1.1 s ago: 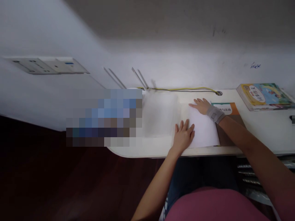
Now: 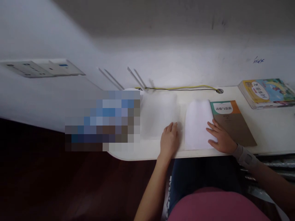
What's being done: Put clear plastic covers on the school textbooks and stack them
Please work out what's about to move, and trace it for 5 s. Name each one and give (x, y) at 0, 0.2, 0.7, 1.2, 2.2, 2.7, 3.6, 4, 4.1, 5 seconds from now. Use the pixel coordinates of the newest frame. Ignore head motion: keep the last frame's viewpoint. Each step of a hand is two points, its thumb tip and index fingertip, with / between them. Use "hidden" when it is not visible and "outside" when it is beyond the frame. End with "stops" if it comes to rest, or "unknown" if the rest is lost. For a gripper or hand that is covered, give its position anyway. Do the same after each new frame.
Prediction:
green illustrated textbook: (216, 125) (215, 125) (217, 125) (216, 125) (214, 125) (213, 126) (227, 126) (229, 125) (228, 125) (214, 129)
clear plastic book cover: (183, 126) (183, 126) (182, 127) (182, 128) (181, 128) (178, 128) (235, 118) (234, 122) (233, 122) (214, 125)
left hand: (174, 132)/(176, 123) (170, 132)/(173, 122) (167, 132)/(170, 126) (167, 133)/(170, 126) (167, 133)/(170, 126) (167, 133)/(169, 126) (221, 112)/(212, 99) (230, 114)/(221, 100) (228, 105)/(220, 93) (205, 132)/(200, 120)
right hand: (210, 141)/(205, 130) (210, 133)/(206, 125) (201, 118)/(202, 106) (201, 115)/(204, 105) (202, 122)/(205, 109) (199, 126)/(200, 113) (235, 136)/(234, 126) (255, 133)/(252, 128) (252, 133)/(252, 125) (221, 116)/(220, 103)

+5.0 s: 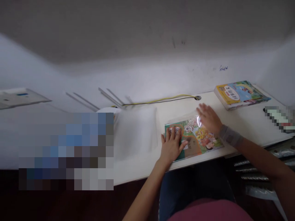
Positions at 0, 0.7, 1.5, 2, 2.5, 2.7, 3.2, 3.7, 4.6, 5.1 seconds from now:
clear plastic book cover: (194, 133) (192, 134) (192, 138) stops
left hand: (185, 141)/(180, 129) (189, 140)/(184, 129) (183, 130)/(178, 122) (168, 126)/(162, 120) (172, 127)/(169, 125) (169, 126)/(168, 126) (171, 124)/(167, 124) (194, 129)/(191, 120) (178, 120)/(175, 123) (170, 140)/(170, 143)
right hand: (199, 122)/(195, 111) (194, 147)/(191, 134) (198, 129)/(196, 120) (198, 122)/(196, 117) (197, 120)/(196, 118) (201, 118)/(201, 119) (200, 115)/(207, 119) (196, 119)/(198, 116) (203, 127)/(203, 117) (203, 128)/(203, 118)

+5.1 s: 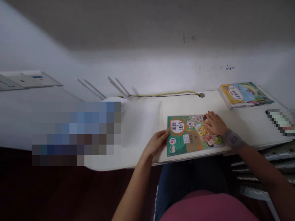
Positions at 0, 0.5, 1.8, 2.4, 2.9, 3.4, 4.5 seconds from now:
green illustrated textbook: (194, 134) (202, 100) (242, 90) stops
clear plastic book cover: (194, 134) (202, 100) (242, 90) stops
clear plastic book cover: (141, 123) (141, 123) (141, 123) (141, 123) (142, 122) (157, 104) (173, 125)
left hand: (173, 132)/(172, 135) (176, 108)/(177, 106) (227, 84)/(225, 82) (148, 134)/(144, 127) (146, 138)/(146, 138) (160, 143)/(164, 138) (161, 143)/(163, 140)
right hand: (205, 124)/(206, 115) (212, 118)/(210, 114) (210, 118)/(209, 113) (212, 119)/(211, 114) (207, 122)/(205, 118) (190, 131)/(197, 119) (220, 140)/(217, 132)

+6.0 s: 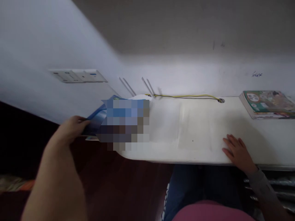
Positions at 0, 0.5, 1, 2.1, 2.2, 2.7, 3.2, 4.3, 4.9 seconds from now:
clear plastic book cover: (196, 127) (196, 127) (196, 127) (183, 124) (183, 124) (179, 125) (177, 124) hidden hidden
blue physics textbook: hidden hidden hidden (203, 125) (204, 125) (198, 128) (195, 129) (194, 128) (197, 127)

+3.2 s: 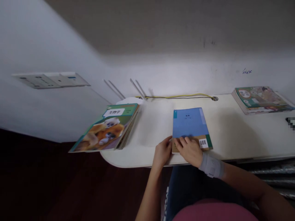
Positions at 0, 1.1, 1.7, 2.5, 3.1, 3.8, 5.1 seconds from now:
blue physics textbook: (190, 129) (189, 129) (192, 127) (194, 128) (199, 129) (201, 130) (202, 131)
left hand: (171, 141)/(173, 137) (174, 143)/(169, 134) (210, 136)/(200, 120) (220, 145)/(213, 123) (231, 153)/(226, 137) (239, 156)/(232, 137) (234, 149)/(228, 133)
right hand: (180, 148)/(175, 139) (190, 145)/(188, 146) (207, 139)/(204, 137) (214, 144)/(209, 138) (232, 151)/(231, 138) (234, 149)/(233, 136) (239, 143)/(237, 134)

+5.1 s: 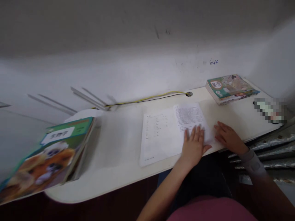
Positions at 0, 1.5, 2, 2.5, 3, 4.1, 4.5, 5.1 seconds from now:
clear plastic book cover: hidden hidden (143, 135) (140, 131) (139, 132) (142, 129) (144, 130) (145, 128)
blue physics textbook: (177, 133) hidden (179, 131) (179, 131) (181, 131) (181, 130) (182, 130) (185, 129)
right hand: (215, 136)/(213, 127) (211, 134)/(211, 121) (211, 133)/(209, 123) (182, 151)/(181, 134) (186, 150)/(184, 134) (181, 149)/(181, 133) (182, 148)/(184, 132) (185, 146)/(187, 131)

